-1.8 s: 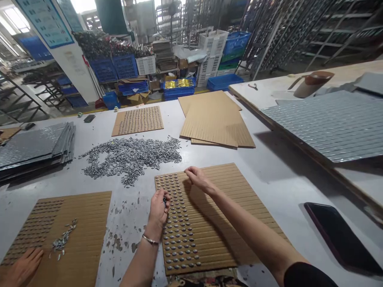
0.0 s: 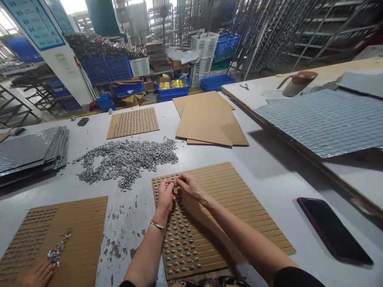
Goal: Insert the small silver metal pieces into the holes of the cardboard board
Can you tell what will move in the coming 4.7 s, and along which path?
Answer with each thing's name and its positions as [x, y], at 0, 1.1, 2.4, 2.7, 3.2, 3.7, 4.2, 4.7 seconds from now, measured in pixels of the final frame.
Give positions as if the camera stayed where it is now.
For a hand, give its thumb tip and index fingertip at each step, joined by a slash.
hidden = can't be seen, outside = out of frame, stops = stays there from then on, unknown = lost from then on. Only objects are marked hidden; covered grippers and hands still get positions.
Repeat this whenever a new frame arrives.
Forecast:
handful of small silver metal pieces: [173, 191] [169, 194] [170, 199] [177, 197] [167, 200] [168, 205] [172, 209] [168, 210]
left hand: [174, 181]/[171, 182] [170, 184]/[169, 186] [171, 187]/[170, 189] [179, 189]/[177, 192] [168, 189]/[165, 192] [170, 197]/[169, 194] [167, 194]/[171, 197] unknown
right hand: [177, 180]/[177, 182] [175, 182]/[175, 183] [179, 180]/[178, 181] [179, 189]/[179, 191] [182, 182]/[182, 185] [180, 179]/[182, 182] [175, 199]/[173, 198] [180, 209]/[179, 209]

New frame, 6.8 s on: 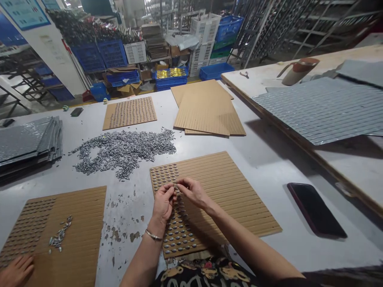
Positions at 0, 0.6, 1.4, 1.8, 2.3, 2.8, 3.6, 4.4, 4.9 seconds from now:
handful of small silver metal pieces: [173, 195] [171, 194] [167, 197] [172, 195] [169, 196] [167, 196] [177, 199] [170, 201] [178, 202]
left hand: [175, 188]/[173, 186] [180, 191]/[175, 192] [170, 188]/[169, 189] [172, 186]/[171, 189] [172, 188]/[170, 187] [170, 188]/[169, 186] [180, 191]/[179, 192] [174, 193]/[171, 190] [180, 193]/[179, 195]
right hand: [178, 185]/[176, 186] [180, 192]/[177, 192] [181, 177]/[179, 180] [177, 184]/[176, 185] [184, 180]/[183, 183] [183, 180]/[181, 180] [182, 190]/[180, 192] [183, 182]/[182, 185] [184, 191]/[184, 195]

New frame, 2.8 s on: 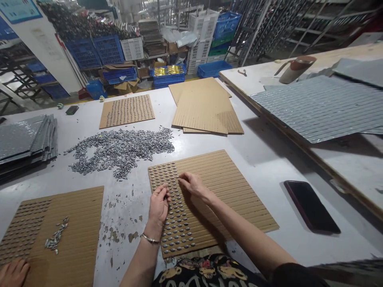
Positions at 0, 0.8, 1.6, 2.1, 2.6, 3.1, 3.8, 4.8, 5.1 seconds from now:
handful of small silver metal pieces: [165, 196] [175, 199] [168, 201] [177, 202] [164, 201] [166, 203] [178, 205] [168, 205] [173, 206]
left hand: [168, 188]/[167, 185] [178, 190]/[177, 192] [172, 193]/[169, 190] [178, 193]/[177, 194] [164, 191]/[163, 193] [171, 193]/[169, 193] [177, 194]/[177, 198] [167, 194]/[169, 197] [174, 197]/[171, 197]
right hand: [181, 179]/[179, 180] [180, 190]/[178, 191] [181, 181]/[181, 184] [182, 190]/[182, 194] [183, 185]/[180, 185] [182, 185]/[181, 185] [184, 195]/[184, 199] [183, 187]/[185, 190] [181, 191]/[180, 192]

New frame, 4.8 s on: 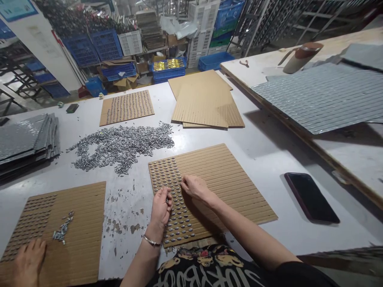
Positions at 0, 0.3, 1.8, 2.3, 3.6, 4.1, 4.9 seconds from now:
handful of small silver metal pieces: [168, 199] [172, 199] [160, 208] [176, 212] [174, 211] [174, 212] [182, 216]
left hand: [167, 187]/[169, 190] [174, 190]/[171, 191] [153, 199]/[159, 198] [173, 198]/[181, 202] [176, 202]/[175, 200] [175, 202]/[173, 200] [185, 207]/[185, 210]
right hand: [183, 181]/[185, 184] [181, 185]/[180, 185] [182, 190]/[181, 191] [178, 217]/[178, 220] [183, 197]/[182, 197] [190, 192]/[189, 196] [187, 208]/[186, 210]

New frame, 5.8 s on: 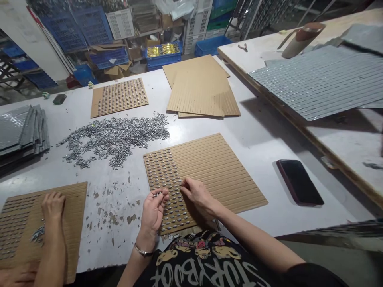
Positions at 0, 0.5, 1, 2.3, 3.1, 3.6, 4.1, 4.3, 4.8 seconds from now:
handful of small silver metal pieces: [159, 196] [170, 206] [177, 206] [178, 210] [167, 207] [181, 209] [181, 216] [166, 211] [171, 211]
left hand: [163, 193]/[161, 191] [172, 195]/[172, 201] [178, 200]/[177, 199] [180, 200]/[180, 202] [170, 198]/[169, 198] [184, 206]/[182, 200] [186, 208]/[183, 208] [169, 199]/[168, 203] [174, 203]/[173, 201]
right hand: [183, 187]/[183, 188] [181, 200]/[179, 201] [188, 196]/[187, 197] [183, 202]/[182, 202] [186, 194]/[185, 196] [187, 207]/[184, 209] [199, 209]/[194, 210] [197, 201]/[197, 204] [186, 196]/[189, 203]

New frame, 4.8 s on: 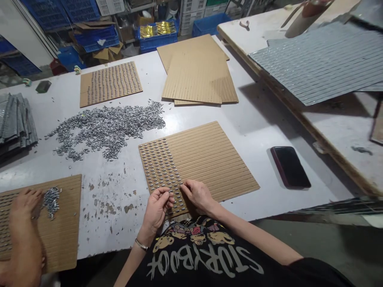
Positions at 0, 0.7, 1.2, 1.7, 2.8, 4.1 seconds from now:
handful of small silver metal pieces: [167, 199] [180, 204] [166, 202] [178, 207] hidden hidden
small silver metal piece: hidden hidden hidden hidden [175, 202] [185, 192]
left hand: [169, 192]/[169, 190] [184, 199]/[183, 200] [168, 195]/[169, 192] [180, 200]/[180, 202] [147, 195]/[166, 182] [150, 211]/[147, 206]
right hand: [181, 185]/[185, 191] [185, 199]/[186, 203] [184, 189]/[186, 192] [183, 201]/[185, 204] [179, 207]/[174, 207] [189, 195]/[187, 193]

